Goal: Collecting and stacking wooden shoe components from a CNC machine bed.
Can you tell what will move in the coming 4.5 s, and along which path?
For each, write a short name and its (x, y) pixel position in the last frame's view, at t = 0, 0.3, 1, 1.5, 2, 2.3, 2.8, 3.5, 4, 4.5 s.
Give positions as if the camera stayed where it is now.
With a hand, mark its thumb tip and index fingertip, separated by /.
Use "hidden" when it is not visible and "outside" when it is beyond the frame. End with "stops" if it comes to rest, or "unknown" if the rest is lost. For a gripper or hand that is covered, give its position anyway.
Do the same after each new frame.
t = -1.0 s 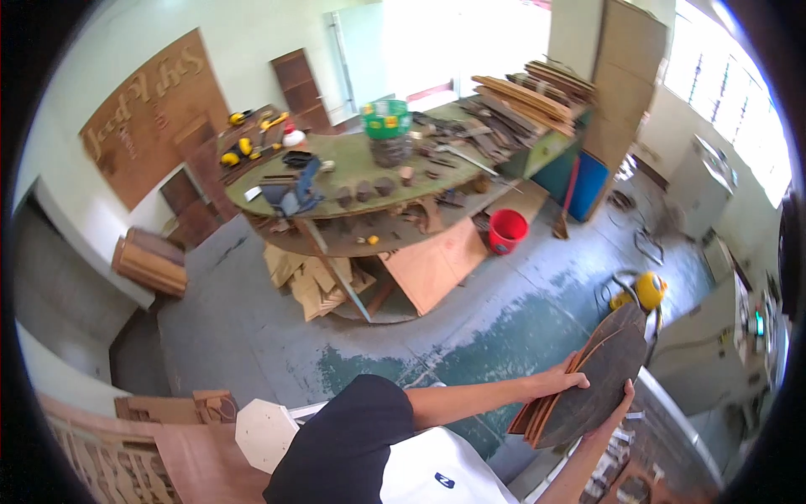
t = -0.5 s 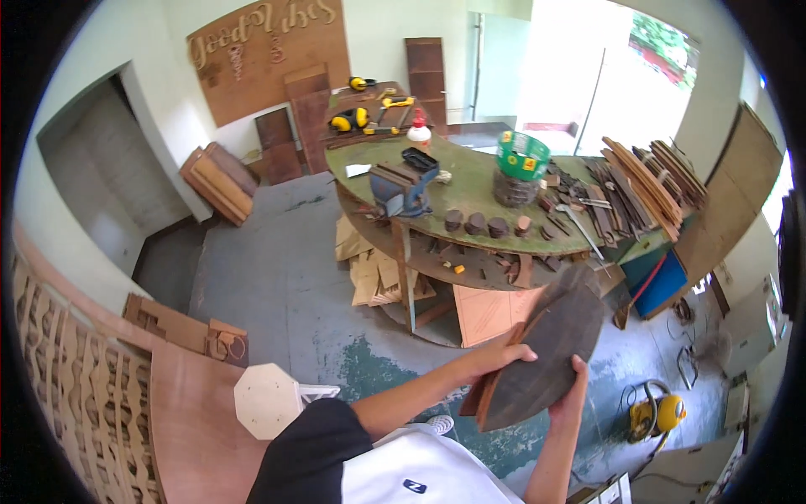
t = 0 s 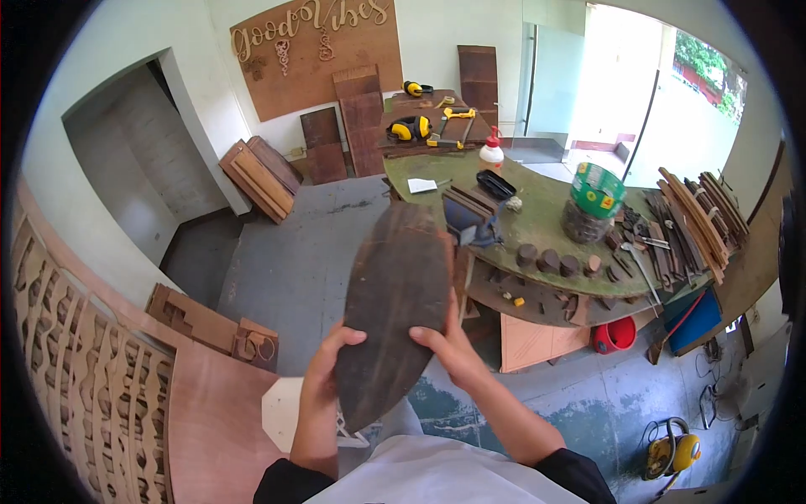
stack of oval wooden pieces: (394, 312) (334, 212) (376, 156) (390, 154) (403, 165) hidden hidden hidden hidden hidden
left hand: (361, 334)/(378, 314) (317, 237)/(329, 236) (365, 156)/(374, 166) (370, 141)/(384, 159) (375, 233)/(383, 243) (430, 297)/(429, 304) (481, 366)/(475, 363) (586, 379)/(582, 377) (621, 444)/(618, 441) (595, 450)/(592, 443)
right hand: (414, 330)/(440, 285) (354, 236)/(380, 217) (376, 196)/(394, 211) (385, 189)/(381, 199) (356, 232)/(363, 230) (466, 362)/(478, 358) outside outside outside outside

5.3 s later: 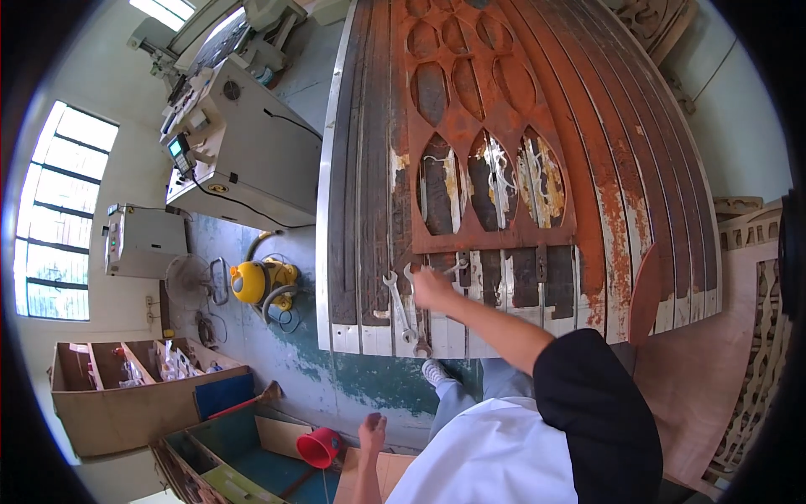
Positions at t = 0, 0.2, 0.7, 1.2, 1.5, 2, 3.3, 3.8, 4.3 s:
small silver wrench: (452, 270) (473, 282) (528, 283) (543, 285) (552, 283) (559, 280) (567, 314) (590, 330) (587, 337)
left hand: (384, 419)/(380, 417) (397, 380)/(392, 374) (466, 275)/(449, 264) (469, 261)/(464, 275) (471, 291)/(462, 308) (431, 330)/(422, 340) (541, 273)/(543, 262) (539, 253)/(529, 264) (543, 263)/(533, 262)
right hand: (418, 288)/(422, 283) (476, 299)/(480, 299) (535, 305)/(530, 305) (537, 307)/(533, 309) (557, 299)/(555, 300) (568, 293)/(566, 292) (558, 316)/(559, 310) (584, 326)/(585, 324) (587, 332)/(588, 330)

